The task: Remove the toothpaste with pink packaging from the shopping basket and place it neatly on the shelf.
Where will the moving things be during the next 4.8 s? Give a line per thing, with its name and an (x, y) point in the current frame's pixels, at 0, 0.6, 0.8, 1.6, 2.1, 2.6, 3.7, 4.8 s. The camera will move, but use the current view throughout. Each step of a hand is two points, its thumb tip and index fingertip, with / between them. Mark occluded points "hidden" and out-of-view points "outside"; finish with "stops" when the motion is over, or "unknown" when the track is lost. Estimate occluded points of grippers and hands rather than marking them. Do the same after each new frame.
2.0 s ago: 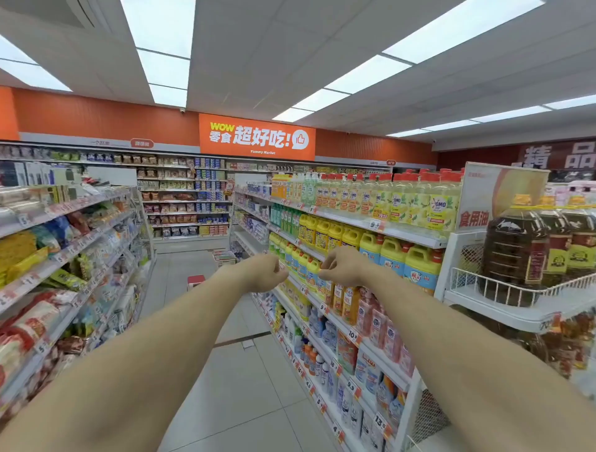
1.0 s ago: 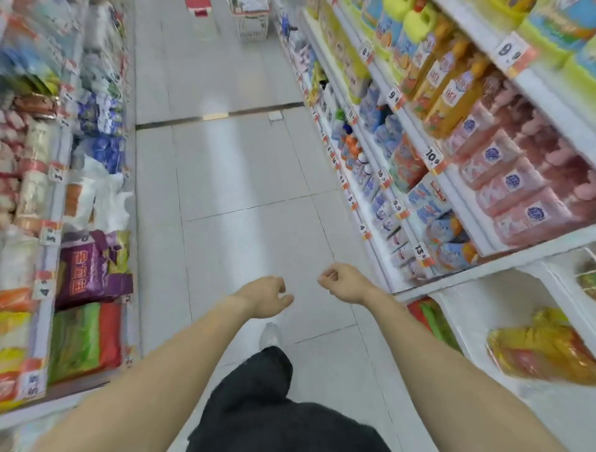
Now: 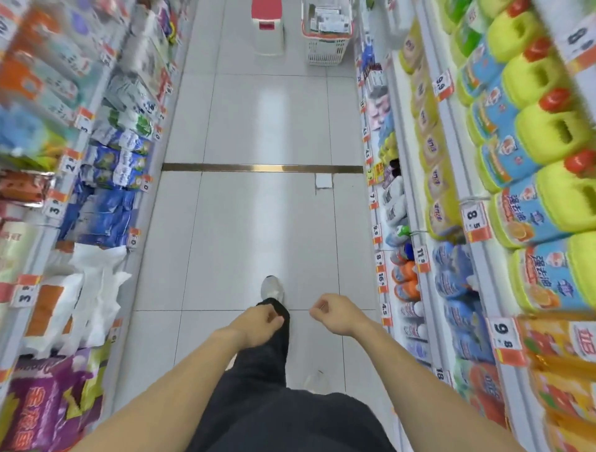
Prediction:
left hand: (281, 318)/(275, 325) (251, 143)/(248, 151) (239, 101)/(237, 111) outside outside outside outside outside
right hand: (312, 309)/(315, 311) (274, 139)/(279, 146) (266, 96)/(270, 105) outside outside outside outside outside

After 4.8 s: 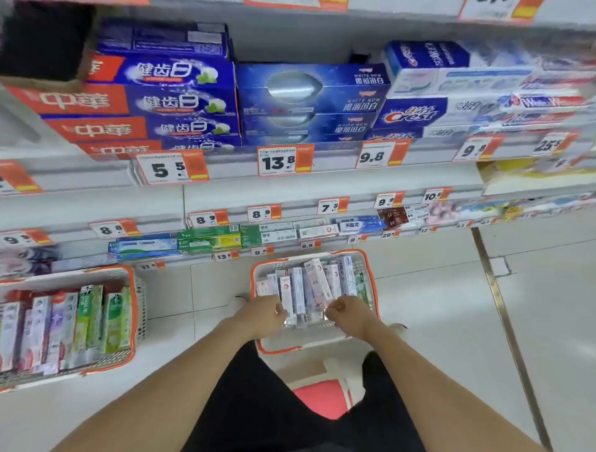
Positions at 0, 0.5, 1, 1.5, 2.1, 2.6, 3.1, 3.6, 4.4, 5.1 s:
pink and white toothpaste box: (319, 282) (319, 282) (318, 290) (306, 289) (310, 264) (311, 282) (311, 293) (316, 273) (327, 256) (305, 257)
pink and white toothpaste box: (265, 289) (265, 289) (270, 321) (287, 308) (298, 293) (291, 316) (298, 315) (303, 285) (295, 264) (291, 256)
left hand: (286, 312)/(278, 319) (290, 283)/(282, 267) (273, 307)/(269, 284) (285, 301)/(275, 289) (283, 246)/(283, 248) (282, 306)/(294, 283) (292, 306)/(286, 294) (299, 266)/(296, 260) (285, 243)/(283, 251) (286, 256)/(286, 258)
right hand: (325, 312)/(329, 317) (312, 284)/(320, 269) (315, 292)/(321, 273) (305, 289)/(303, 275) (310, 263)/(305, 253) (310, 282)/(309, 277) (308, 293)/(308, 289) (308, 270)/(302, 265) (322, 265)/(318, 246) (301, 257)/(299, 253)

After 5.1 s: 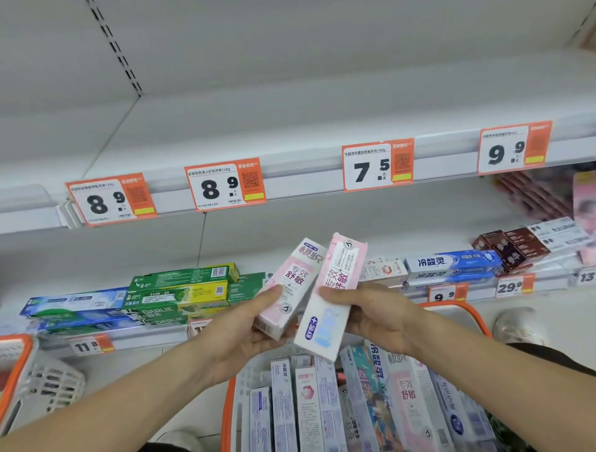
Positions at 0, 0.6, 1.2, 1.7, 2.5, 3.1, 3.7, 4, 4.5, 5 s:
pink and white toothpaste box: (332, 296) (335, 291) (315, 279) (163, 142) (155, 103) (165, 160) (165, 160) (134, 158) (140, 160) (129, 158)
pink and white toothpaste box: (292, 287) (290, 306) (217, 291) (78, 216) (72, 214) (83, 196) (118, 84) (135, 125) (129, 130) (123, 129)
left hand: (283, 292)/(290, 304) (312, 321)/(317, 310) (226, 308)/(246, 299) (77, 214)/(89, 210) (77, 206)/(75, 209) (86, 205)/(57, 190) (91, 170)/(14, 124) (115, 177)/(69, 143) (119, 180)/(60, 139) (108, 190)/(39, 141)
right hand: (323, 298)/(319, 291) (318, 303)/(308, 287) (310, 287)/(303, 271) (177, 165)/(195, 127) (167, 89)/(182, 36) (151, 131)/(148, 106) (145, 88)/(140, 42) (157, 126)/(161, 101) (153, 130)/(151, 118) (144, 129)/(155, 116)

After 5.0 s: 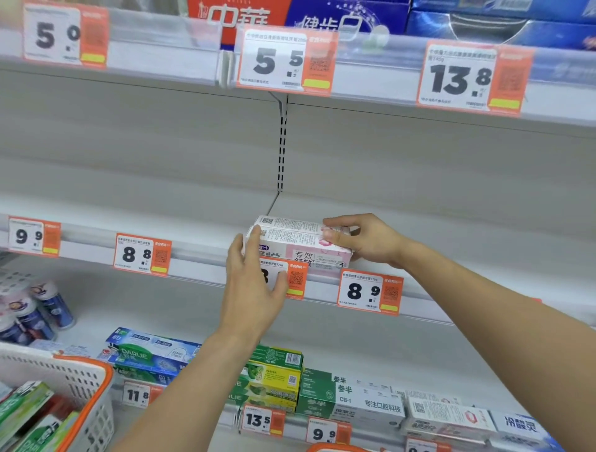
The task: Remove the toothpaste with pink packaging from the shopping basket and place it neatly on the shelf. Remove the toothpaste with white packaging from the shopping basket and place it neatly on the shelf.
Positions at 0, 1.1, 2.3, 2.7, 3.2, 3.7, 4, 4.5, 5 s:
left hand: (282, 270)/(257, 225) outside outside outside outside outside outside outside outside
right hand: (324, 234)/(323, 223) outside outside outside outside outside outside outside outside

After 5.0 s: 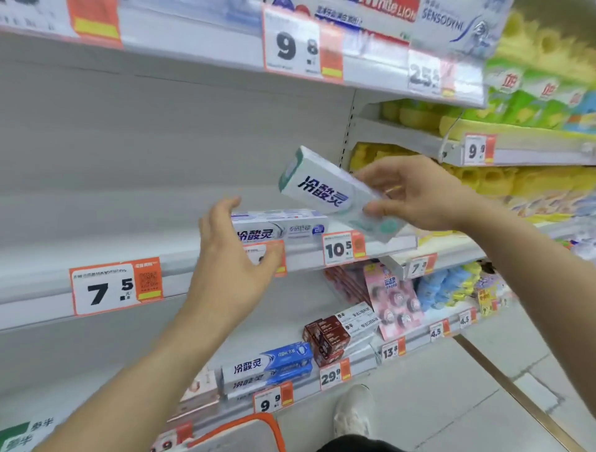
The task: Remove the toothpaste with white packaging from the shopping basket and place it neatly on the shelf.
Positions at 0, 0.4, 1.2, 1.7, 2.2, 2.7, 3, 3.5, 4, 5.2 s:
white toothpaste box with blue badge: (277, 229) (302, 223) (307, 225) (305, 224) stops
white and teal toothpaste box: (341, 195) (362, 203) (378, 217) (378, 219) (376, 218) (382, 217) stops
left hand: (280, 242)/(240, 197) (279, 232)/(278, 206) (274, 230)/(285, 210) (275, 231)/(285, 209) (272, 234)/(282, 198) outside outside outside outside outside
right hand: (365, 211)/(354, 182) (379, 210)/(369, 188) (402, 220)/(397, 205) (396, 228)/(397, 208) (398, 231)/(394, 200) outside outside outside outside outside

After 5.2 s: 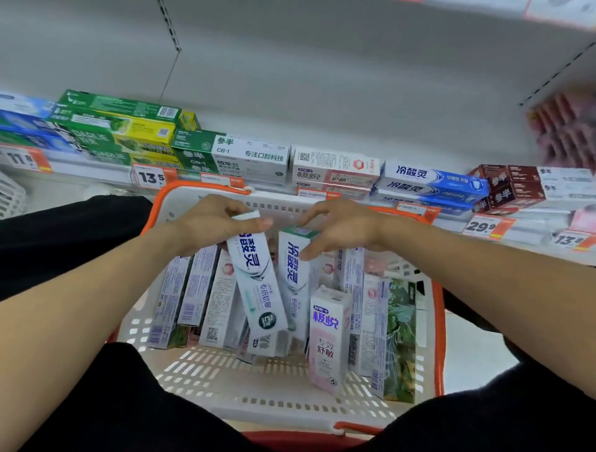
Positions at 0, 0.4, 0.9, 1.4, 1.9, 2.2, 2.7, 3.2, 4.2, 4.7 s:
white and teal toothpaste box: (256, 275) (333, 228) (573, 130) outside outside hidden hidden outside outside outside
white and teal toothpaste box: (296, 281) (371, 195) (546, 70) outside hidden outside outside hidden hidden hidden
left hand: (272, 224)/(262, 226) (342, 139)/(340, 146) outside/(483, 11) outside outside outside unknown
right hand: (300, 256)/(296, 228) (371, 129)/(356, 111) (568, 72)/(519, 42) outside outside outside outside outside outside outside

